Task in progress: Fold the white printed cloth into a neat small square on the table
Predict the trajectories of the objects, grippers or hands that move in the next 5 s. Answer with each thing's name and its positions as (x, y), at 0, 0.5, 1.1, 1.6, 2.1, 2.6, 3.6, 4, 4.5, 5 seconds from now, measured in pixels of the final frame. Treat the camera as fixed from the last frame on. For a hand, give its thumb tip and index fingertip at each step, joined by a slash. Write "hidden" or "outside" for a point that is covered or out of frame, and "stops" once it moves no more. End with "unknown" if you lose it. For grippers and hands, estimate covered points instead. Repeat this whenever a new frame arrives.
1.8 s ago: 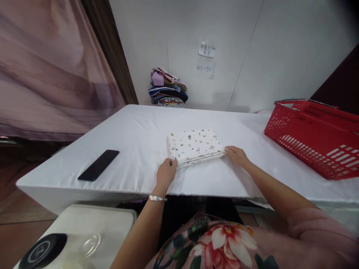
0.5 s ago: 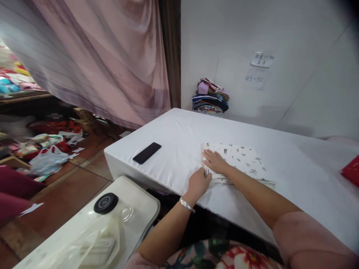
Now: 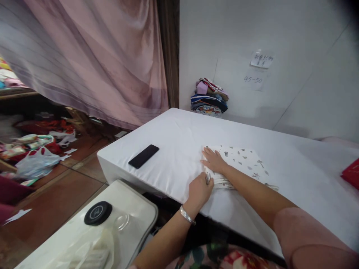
left hand: (211, 179)/(208, 182) (210, 177)/(215, 170) (210, 178)/(214, 171) (210, 177)/(215, 170) (215, 169)/(207, 159) (204, 156)/(204, 149) (233, 178)/(236, 177) (233, 177)/(236, 176) (249, 187)/(251, 189) (255, 192)/(254, 193)
right hand: (201, 161)/(201, 152) (209, 154)/(206, 146) (218, 153)/(216, 147) (239, 152)/(236, 149) (257, 166)/(262, 158) (261, 180)/(268, 171) (262, 196)/(256, 196) (263, 194)/(260, 197) (263, 192)/(259, 195) (264, 193)/(260, 194)

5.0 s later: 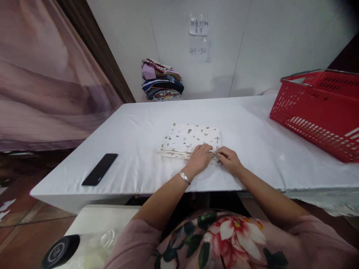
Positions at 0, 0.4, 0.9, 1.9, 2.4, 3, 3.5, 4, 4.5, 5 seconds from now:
left hand: (213, 156)/(213, 158) (212, 159)/(213, 160) (213, 159)/(213, 158) (198, 155)/(199, 155) (197, 157)/(197, 158) (198, 159)/(199, 157) (200, 156)/(199, 156) (202, 158)/(204, 153) (207, 157)/(208, 157) (209, 157)/(209, 157)
right hand: (218, 154)/(216, 157) (217, 155)/(215, 157) (214, 161)/(213, 159) (216, 159)/(214, 160) (215, 160)/(213, 159) (214, 162)/(211, 157) (214, 160)/(211, 158) stops

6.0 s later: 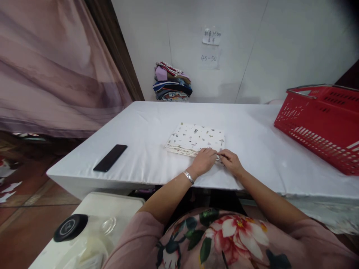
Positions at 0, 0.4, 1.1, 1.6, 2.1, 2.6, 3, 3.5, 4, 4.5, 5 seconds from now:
left hand: (216, 159)/(216, 160) (215, 157)/(215, 156) (188, 150)/(190, 148) (194, 157)/(196, 156) (193, 154)/(194, 156) (187, 154)/(189, 156) (171, 142)/(168, 147) (167, 146)/(167, 143) (170, 141)/(171, 144) (181, 146)/(178, 139) (188, 150)/(188, 142)
right hand: (221, 156)/(217, 156) (217, 161)/(215, 156) (219, 160)/(217, 157) (220, 160)/(217, 158) (217, 161)/(216, 157) (217, 162)/(216, 160) (218, 162)/(216, 159) (217, 162)/(215, 161) (218, 148)/(221, 142) (215, 148)/(215, 139) (213, 160)/(209, 151)

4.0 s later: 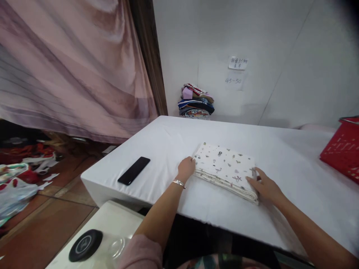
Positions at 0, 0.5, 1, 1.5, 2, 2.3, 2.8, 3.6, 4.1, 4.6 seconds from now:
left hand: (193, 160)/(194, 163) (205, 168)/(203, 159) (213, 174)/(213, 164) (210, 175)/(211, 165) (211, 172)/(210, 163) (207, 172)/(205, 164) (203, 161)/(198, 158) (215, 156)/(208, 148) (214, 158)/(207, 151) (204, 163)/(198, 156)
right hand: (249, 178)/(252, 170) (245, 177)/(244, 165) (243, 192)/(237, 179) (241, 191)/(235, 178) (239, 186)/(234, 177) (244, 170)/(241, 162) (248, 167)/(247, 161) (234, 161)/(235, 153) (231, 161)/(232, 153) (252, 168)/(253, 161)

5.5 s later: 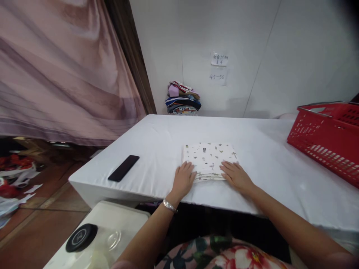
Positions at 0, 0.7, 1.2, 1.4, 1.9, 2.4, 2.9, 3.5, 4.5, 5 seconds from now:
white printed cloth: (210, 161) (210, 160) (210, 161) (211, 160) (211, 161) (214, 163) (214, 163) (213, 154) stops
left hand: (194, 171)/(194, 164) (193, 182)/(195, 173) (186, 171)/(184, 166) (187, 170)/(185, 164) (190, 164)/(184, 163) (192, 160)/(186, 153) (193, 147)/(186, 146) (196, 140)/(189, 138) (201, 165)/(202, 166) (201, 165)/(203, 164)
right hand: (224, 173)/(219, 166) (234, 182)/(228, 171) (242, 170)/(243, 165) (239, 167)/(241, 162) (237, 167)/(239, 159) (237, 167)/(240, 155) (227, 149)/(234, 143) (229, 143)/(236, 139) (229, 167)/(225, 166) (230, 166)/(226, 165)

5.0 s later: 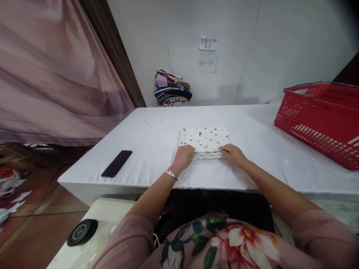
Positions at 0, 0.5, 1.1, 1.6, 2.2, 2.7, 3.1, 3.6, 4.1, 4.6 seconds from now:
left hand: (194, 152)/(197, 151) (199, 152)/(205, 152) (201, 151)/(203, 152) (201, 151)/(203, 152) (199, 154)/(203, 154) (197, 154)/(199, 154) (195, 154)/(199, 154) (199, 156)/(200, 154) (197, 153)/(199, 153) (195, 155)/(200, 155)

